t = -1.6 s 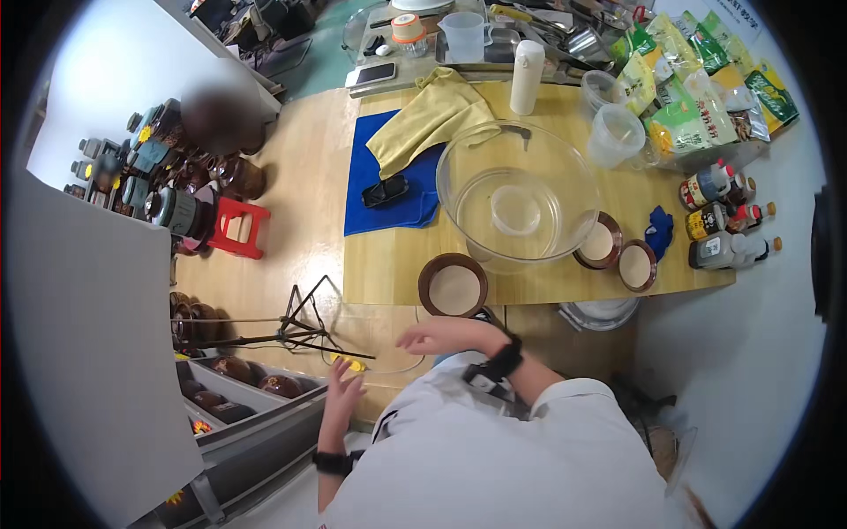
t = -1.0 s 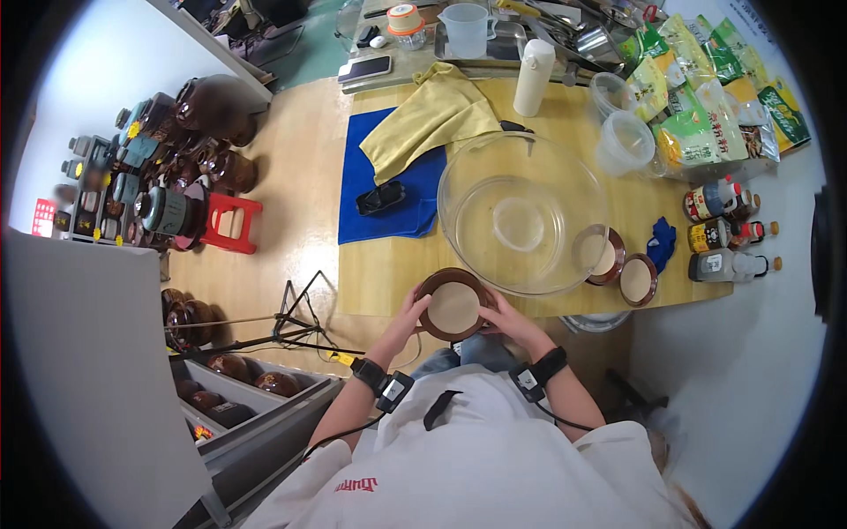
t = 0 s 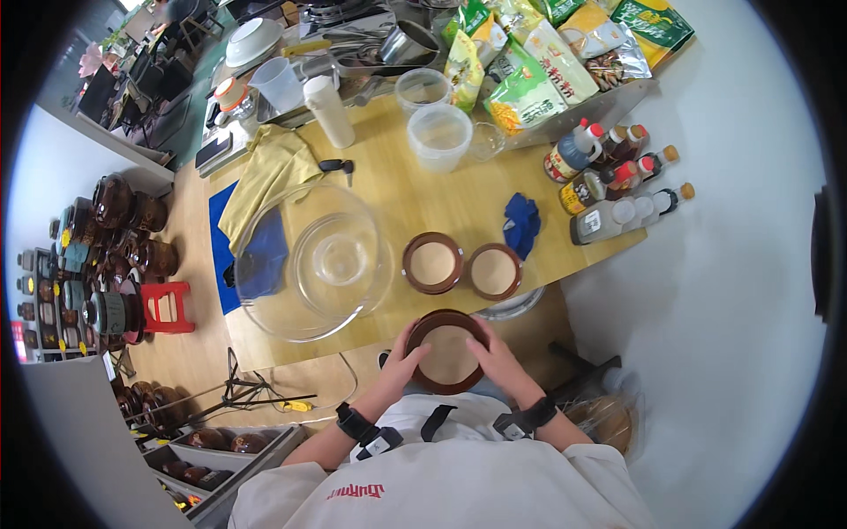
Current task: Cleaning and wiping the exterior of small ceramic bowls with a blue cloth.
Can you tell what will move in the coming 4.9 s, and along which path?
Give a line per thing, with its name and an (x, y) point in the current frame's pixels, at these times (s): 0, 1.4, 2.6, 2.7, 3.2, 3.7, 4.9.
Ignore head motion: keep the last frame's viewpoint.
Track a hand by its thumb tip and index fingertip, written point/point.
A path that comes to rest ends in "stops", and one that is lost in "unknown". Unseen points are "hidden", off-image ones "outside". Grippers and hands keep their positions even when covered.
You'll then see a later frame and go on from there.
stack of brown ceramic bowls: (446, 352) (495, 190) (493, 192) (492, 191) (508, 189) (525, 183) (527, 175)
small blue cloth: (521, 225) (521, 225) (529, 236) (547, 225) (529, 219) (544, 208) (552, 277)
left hand: (426, 345)/(420, 323) (478, 182)/(467, 181) (473, 187)/(466, 183) (472, 187)/(466, 183) (488, 183)/(483, 180) (507, 176)/(502, 172) (479, 259)/(477, 257)
right hand: (469, 340)/(474, 319) (513, 193)/(508, 187) (534, 234)/(536, 229) (557, 226)/(546, 217) (536, 221)/(528, 214) (554, 211)/(545, 204) (567, 273)/(552, 265)

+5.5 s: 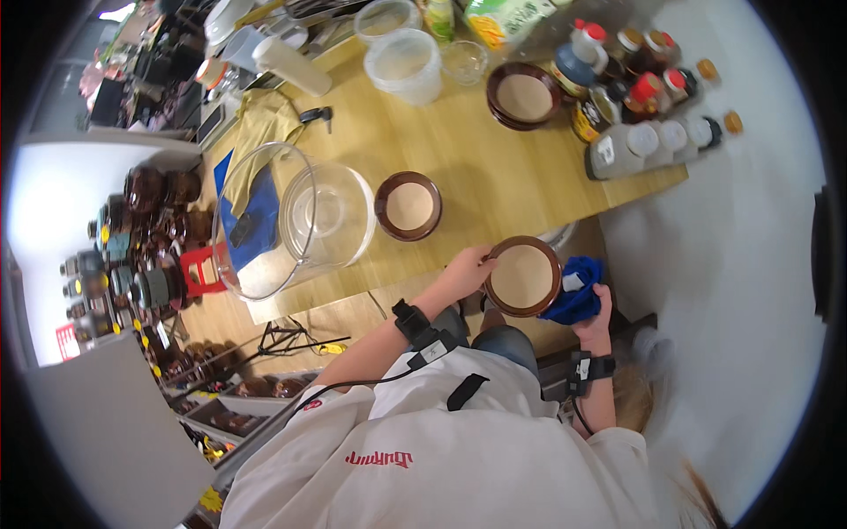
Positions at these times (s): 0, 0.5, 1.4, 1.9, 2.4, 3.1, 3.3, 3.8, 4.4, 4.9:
small blue cloth: (576, 292) (519, 334) (511, 320) (506, 333) (477, 327) (454, 355) (474, 342) (456, 336) (466, 330) (468, 334)
brown and beige ceramic bowl: (521, 276) (477, 316) (474, 314) (453, 337) (444, 347) (443, 355) (439, 355) (437, 352) (437, 353) (433, 347)
left hand: (497, 265)/(497, 262) (444, 277)/(464, 279) (448, 291)/(477, 295) (439, 305)/(470, 301) (441, 325)/(457, 305) (437, 327)/(457, 314) (433, 323)/(455, 316) (436, 332)/(451, 313) (451, 343)/(456, 314) (436, 326)/(449, 305)
right hand: (596, 282)/(575, 267) (538, 333)/(525, 310) (510, 322)/(511, 305) (501, 337)/(518, 319) (475, 328)/(483, 319) (458, 359)/(455, 345) (470, 347)/(467, 335) (459, 342)/(460, 332) (460, 333)/(468, 323) (466, 340)/(465, 330)

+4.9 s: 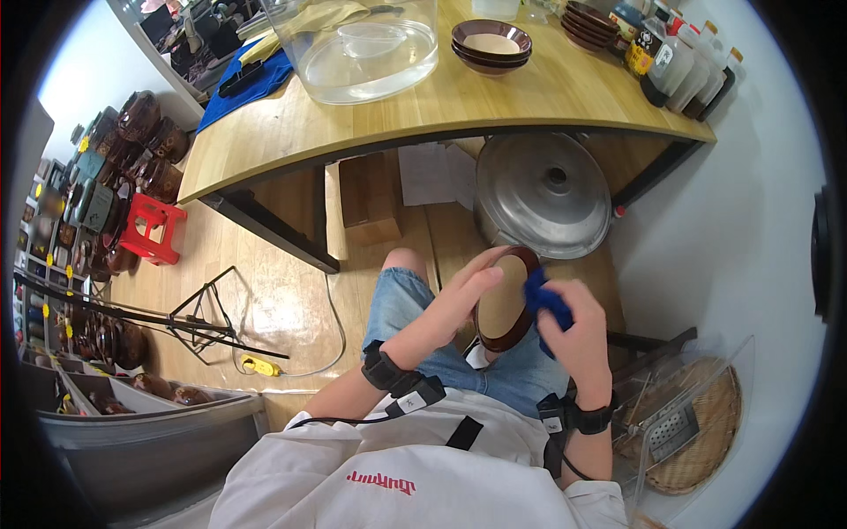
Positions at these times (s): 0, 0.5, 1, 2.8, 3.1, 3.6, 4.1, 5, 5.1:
small blue cloth: (547, 304) (504, 312) (523, 286) (521, 337) (582, 318) (556, 326) (559, 337) (546, 326) (540, 329)
brown and beige ceramic bowl: (506, 298) (513, 296) (507, 324) (484, 298) (495, 307) (508, 323) (535, 338) (516, 333) (514, 336)
left hand: (500, 272)/(513, 252) (497, 270)/(510, 261) (494, 264)/(517, 272) (462, 280)/(476, 253) (442, 267)/(486, 261) (487, 282)/(511, 251) (523, 361)/(510, 338) (515, 302)/(501, 319) (518, 305)/(504, 321)
right hand: (540, 317)/(542, 296) (501, 311)/(506, 284) (526, 309)/(527, 284) (531, 335)/(529, 313) (600, 312)/(593, 288) (569, 330)/(552, 302) (578, 324)/(565, 307) (537, 334)/(550, 314) (531, 337)/(543, 318)

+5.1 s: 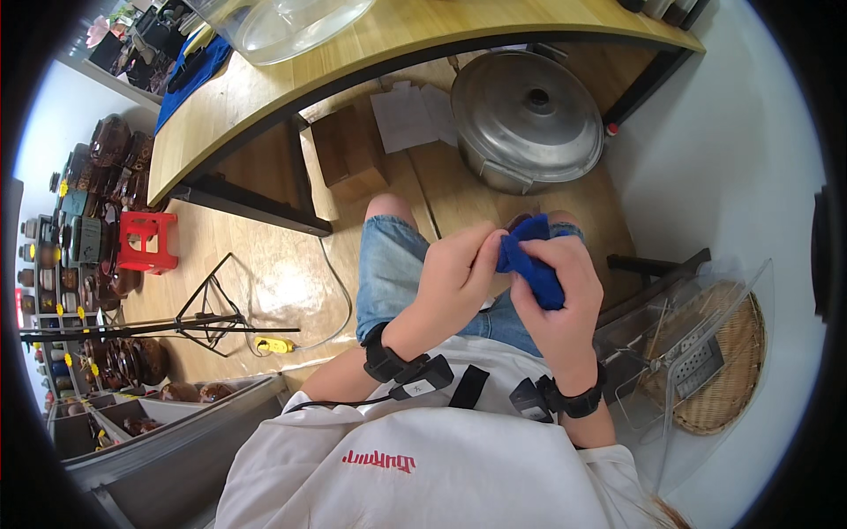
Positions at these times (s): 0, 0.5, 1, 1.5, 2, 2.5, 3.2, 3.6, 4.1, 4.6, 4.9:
small blue cloth: (532, 259) (573, 229) (555, 233) (524, 240) (560, 251) (548, 266) (510, 260) (586, 230) (564, 255) (526, 274) (551, 269)
brown and beige ceramic bowl: (503, 271) (511, 260) (516, 262) (496, 266) (506, 267) (492, 223) (468, 201) (493, 228) (501, 289) (465, 249) (484, 242)
left hand: (502, 234)/(490, 255) (494, 246)/(480, 268) (494, 255)/(479, 278) (480, 246)/(473, 268) (464, 206)/(491, 224) (426, 181)/(477, 173) (395, 171)/(439, 157) (422, 189)/(459, 173) (450, 231)/(493, 233) (415, 210)/(442, 199) (421, 214)/(469, 193)
right hand: (523, 270)/(533, 245) (560, 236)/(566, 202) (549, 226)/(549, 201) (522, 243)/(520, 211) (564, 263)/(554, 231) (552, 281)/(552, 246) (514, 286)/(507, 249) (597, 233)/(593, 193) (569, 252)/(549, 225) (528, 268)/(525, 248) (561, 257)/(557, 231)

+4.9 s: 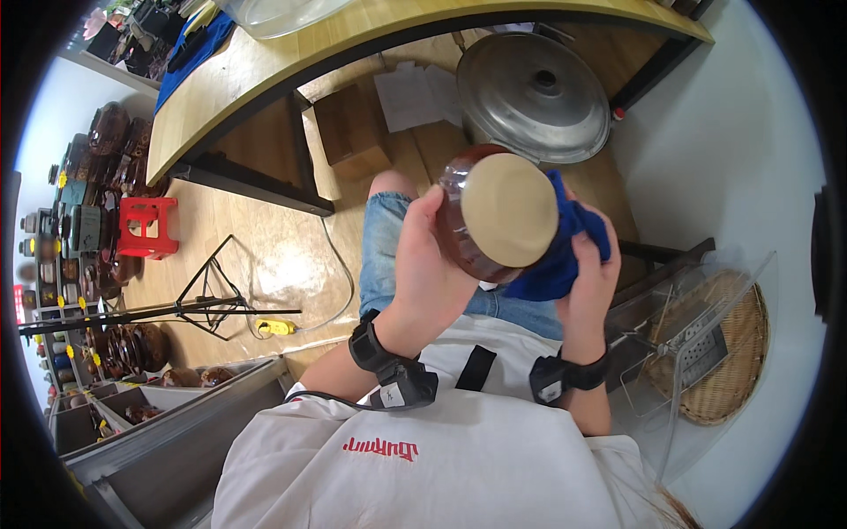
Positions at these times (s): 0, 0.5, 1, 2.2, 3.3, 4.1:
small blue cloth: (562, 245) (554, 226) (552, 232) (599, 211) (545, 221) (548, 243)
brown and beige ceramic bowl: (496, 213) (491, 216) (484, 185) (490, 200) (492, 189) (502, 217)
left hand: (432, 183)/(481, 163) (449, 172)/(487, 163) (428, 162)/(476, 143) (415, 166)/(456, 153) (471, 202)/(492, 204) (465, 177)/(498, 170)
right hand: (574, 233)/(569, 206) (555, 216)/(549, 195) (557, 224)/(558, 195) (608, 210)/(600, 173) (542, 223)/(546, 180) (555, 279)/(547, 228)

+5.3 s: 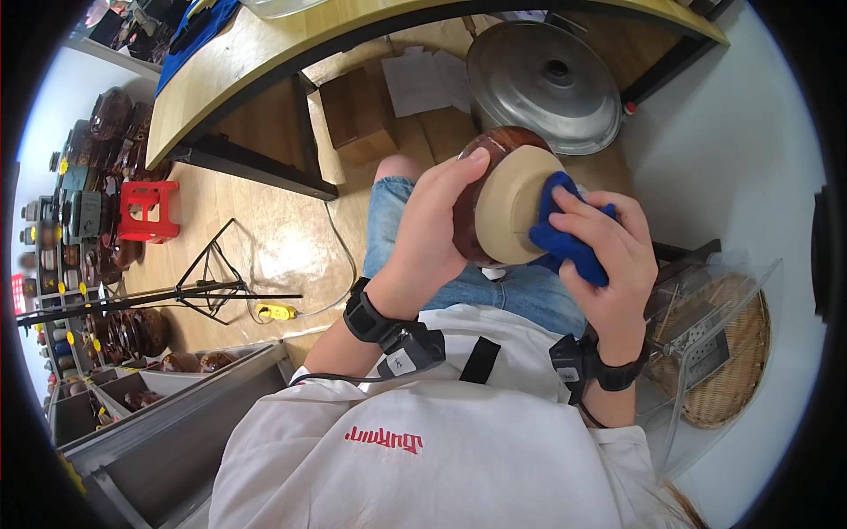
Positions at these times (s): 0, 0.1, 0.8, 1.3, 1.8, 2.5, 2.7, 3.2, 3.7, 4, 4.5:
small blue cloth: (569, 231) (561, 250) (527, 247) (561, 229) (566, 261) (561, 215) (541, 214) (545, 234) (554, 195) (543, 208) (626, 190)
brown and beige ceramic bowl: (510, 197) (506, 192) (496, 188) (510, 212) (500, 182) (497, 192) (493, 194) (489, 191) (501, 172) (507, 146) (556, 75)
left hand: (478, 153)/(513, 150) (467, 151)/(502, 144) (462, 156)/(491, 146) (479, 164)/(508, 163) (466, 145)/(499, 142) (467, 153)/(495, 151) (462, 152)/(492, 152) (462, 149)/(480, 145) (482, 149)/(503, 152) (487, 118)/(507, 123) (560, 135)/(576, 116)
right hand: (567, 259)/(563, 219) (561, 273)/(560, 236) (531, 265)/(525, 226) (570, 250)/(563, 215) (577, 256)/(566, 229) (569, 228)/(551, 202) (548, 225)/(537, 196) (549, 233)/(544, 210) (564, 190)/(555, 167) (565, 191)/(552, 169) (598, 136)/(608, 87)

